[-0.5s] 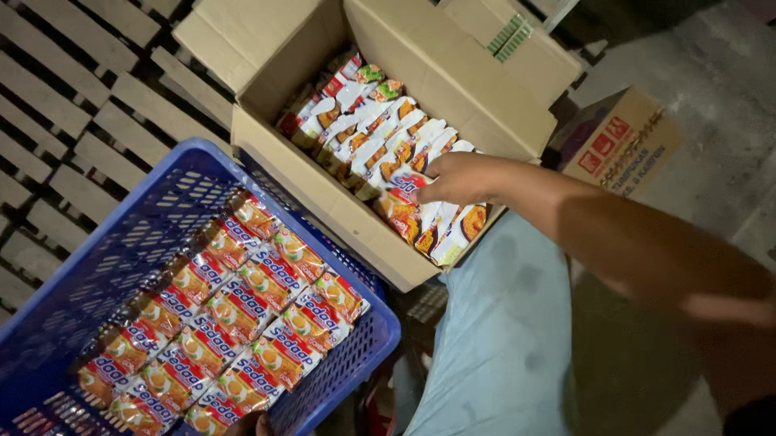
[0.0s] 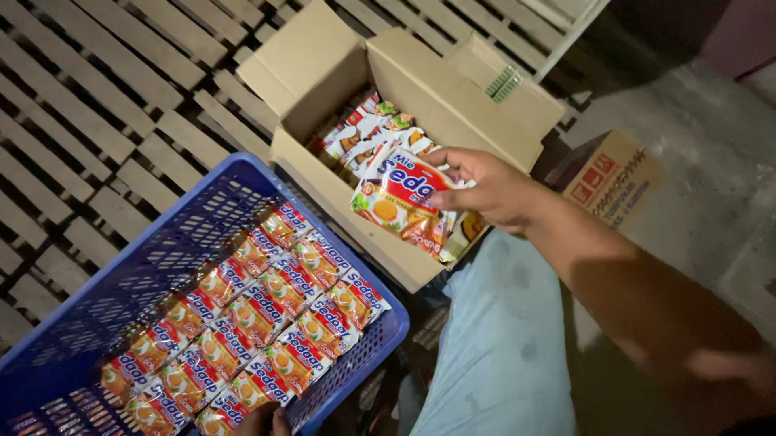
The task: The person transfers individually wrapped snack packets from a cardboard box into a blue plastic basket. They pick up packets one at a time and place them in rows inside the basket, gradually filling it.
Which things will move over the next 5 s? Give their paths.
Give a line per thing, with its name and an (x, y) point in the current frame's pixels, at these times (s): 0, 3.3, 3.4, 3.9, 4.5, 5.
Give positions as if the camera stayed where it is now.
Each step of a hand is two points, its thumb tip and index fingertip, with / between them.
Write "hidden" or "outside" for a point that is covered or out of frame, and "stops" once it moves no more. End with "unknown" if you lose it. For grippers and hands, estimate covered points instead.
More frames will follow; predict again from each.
Mie Sedaap noodle packet: (406, 200) outside stops
left hand: (283, 416)/(279, 413) outside outside (305, 402)/(295, 416) (300, 408)/(295, 408) (300, 407)/(295, 406)
right hand: (433, 208)/(425, 173) (435, 222)/(430, 222) (436, 225)/(444, 239) (386, 278)/(368, 254) (482, 182)/(470, 168) (430, 231)/(468, 232)

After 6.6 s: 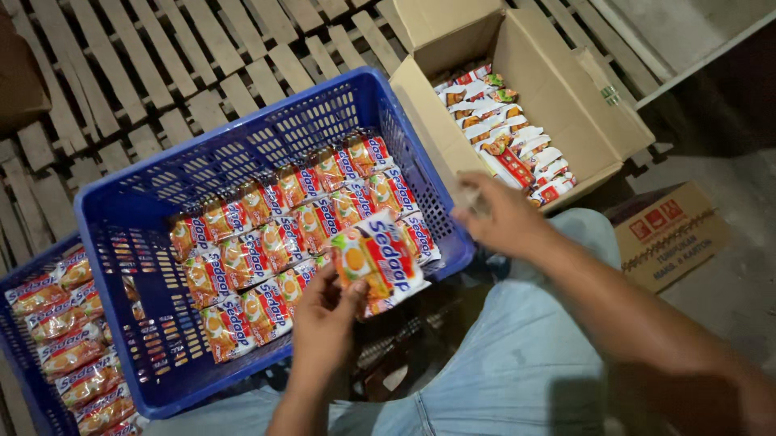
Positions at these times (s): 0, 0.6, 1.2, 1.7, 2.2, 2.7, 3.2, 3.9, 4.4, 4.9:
Mie Sedaap noodle packet: (378, 260) (339, 190) (368, 152) stops
Mie Sedaap noodle packet: (507, 165) (507, 165) (507, 165) (507, 165) (507, 165) (507, 165) (496, 166) (509, 129) (456, 271) (373, 253)
left hand: (364, 291)/(357, 269) (331, 206)/(310, 198) (362, 163)/(349, 161) (362, 213)/(363, 202) (360, 297)/(358, 289) (342, 305)/(342, 298) (333, 315)/(331, 311) (356, 299)/(358, 302) (429, 280)/(427, 240) (354, 266)/(337, 237)
right hand: (457, 220)/(461, 185) (475, 208)/(481, 161) (472, 209)/(479, 165) (474, 210)/(478, 167) (522, 161)/(517, 135) (557, 144)/(547, 129) (498, 189)/(509, 169) (527, 159)/(524, 136) (481, 304)/(492, 271) (476, 219)/(495, 172)

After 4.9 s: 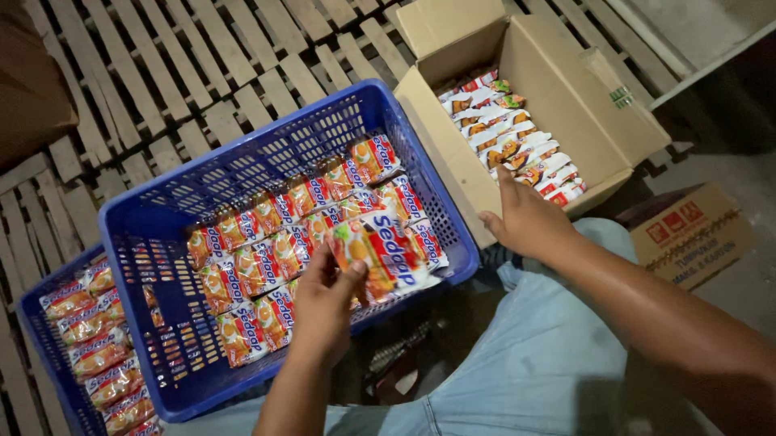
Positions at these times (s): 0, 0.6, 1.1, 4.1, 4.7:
Mie Sedaap noodle packet: (381, 257) (333, 185) (343, 169) stops
Mie Sedaap noodle packet: hidden hidden hidden (488, 71) (478, 228)
left hand: (362, 270)/(346, 241) (324, 200)/(316, 196) (329, 173)/(319, 174) (380, 300)/(378, 300) (419, 253)/(421, 235)
right hand: (485, 223)/(503, 176) (499, 226)/(498, 186) (497, 222)/(493, 179) (510, 96)/(506, 77) (472, 200)/(457, 186)

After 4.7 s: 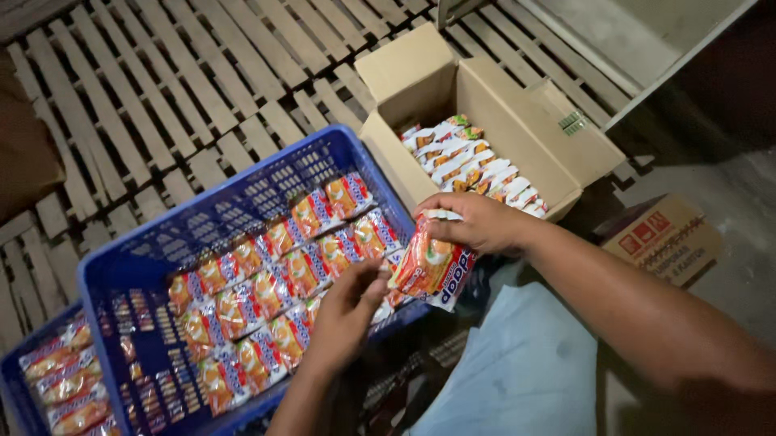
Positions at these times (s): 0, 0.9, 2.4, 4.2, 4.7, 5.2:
Mie Sedaap noodle packet: (433, 262) (257, 268) (280, 232) stops
left hand: (383, 289)/(385, 271) (249, 284)/(234, 277) (304, 285)/(306, 268) unknown
right hand: (427, 236)/(416, 222) (404, 256)/(410, 218) (407, 258)/(409, 218) (447, 147)/(440, 135) (448, 132)/(444, 129) (461, 197)/(463, 181)

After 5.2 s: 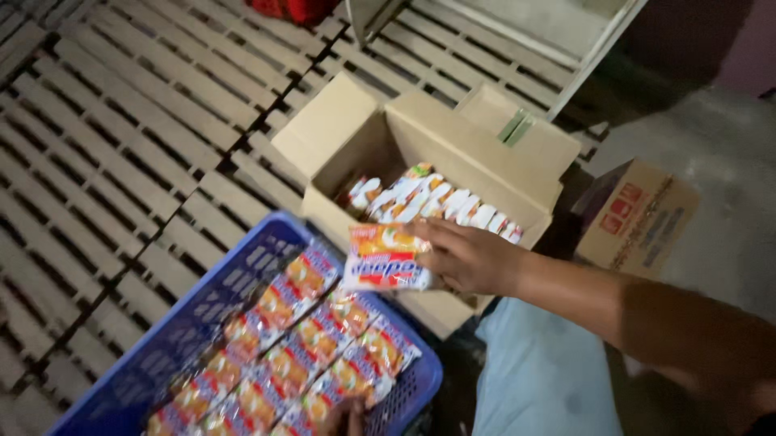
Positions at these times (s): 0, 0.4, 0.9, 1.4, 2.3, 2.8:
Mie Sedaap noodle packet: (388, 257) outside outside (221, 431) (217, 368) (202, 374)
left hand: (358, 408)/(365, 413) (351, 430)/(362, 383) outside outside (207, 378)/(203, 378) (193, 389)/(188, 387)
right hand: (426, 279)/(422, 267) (427, 417)/outside (364, 370)/(349, 352) (388, 349)/(383, 294) stops

